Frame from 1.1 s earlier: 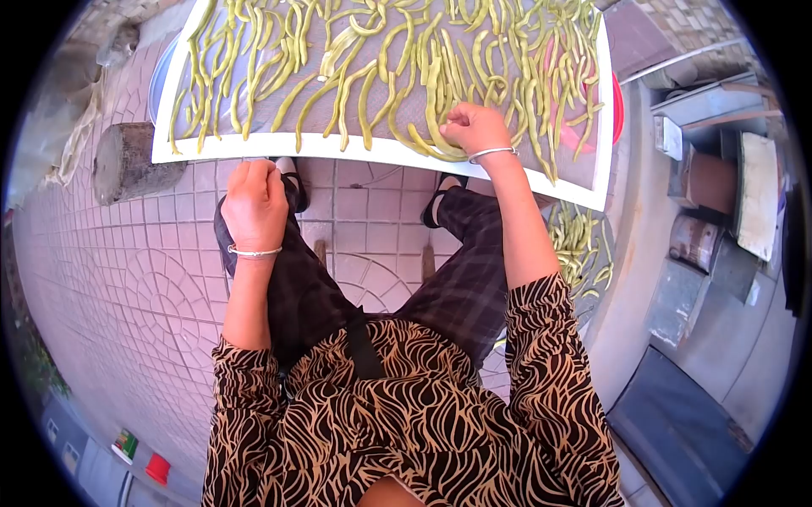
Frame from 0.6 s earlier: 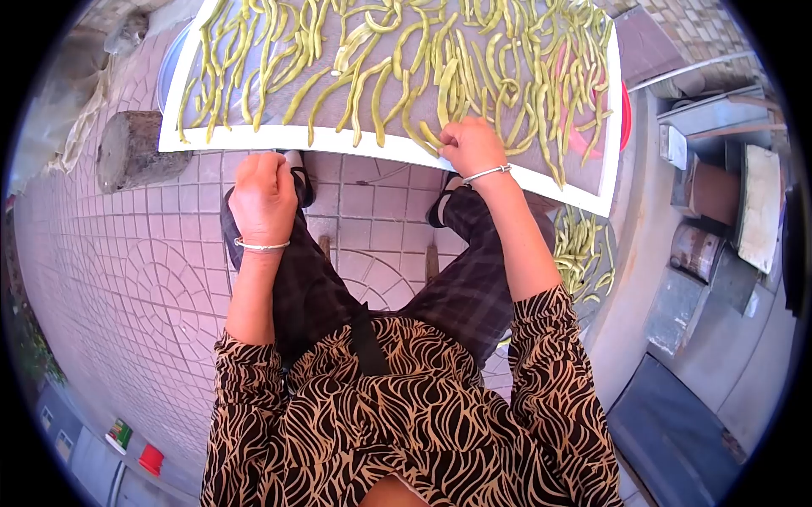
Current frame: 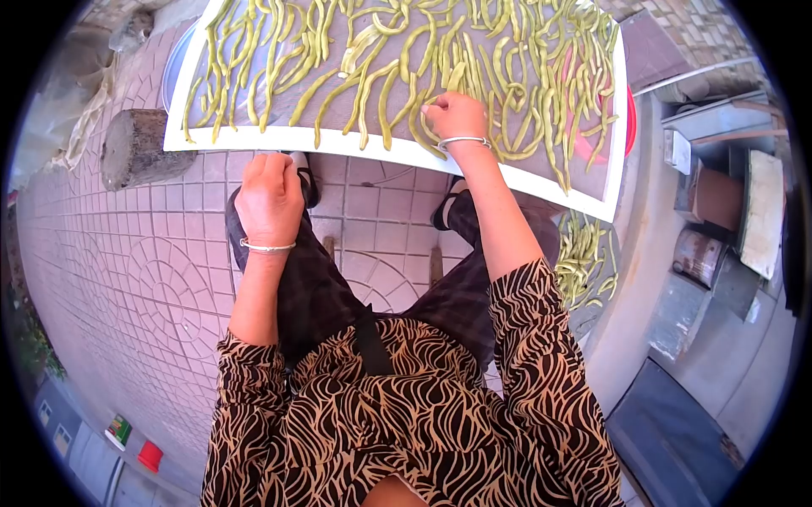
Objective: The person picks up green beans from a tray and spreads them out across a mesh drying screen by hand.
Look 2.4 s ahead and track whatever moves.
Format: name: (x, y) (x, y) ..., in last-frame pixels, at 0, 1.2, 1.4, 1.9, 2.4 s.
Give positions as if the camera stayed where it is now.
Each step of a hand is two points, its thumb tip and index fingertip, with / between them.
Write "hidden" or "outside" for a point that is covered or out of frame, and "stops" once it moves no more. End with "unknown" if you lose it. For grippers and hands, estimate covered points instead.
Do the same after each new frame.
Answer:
long green bean: (308, 95) (308, 95) (308, 90) (332, 90) hidden
left hand: (289, 165)/(288, 166) (300, 149)/(296, 147) (298, 120)/(295, 109) (333, 113)/(322, 99) (331, 107)/(326, 104)
right hand: (424, 111)/(438, 111) (388, 119)/(384, 110) (392, 119)/(392, 107) (602, 197)/(602, 190) (560, 296)/(580, 286)

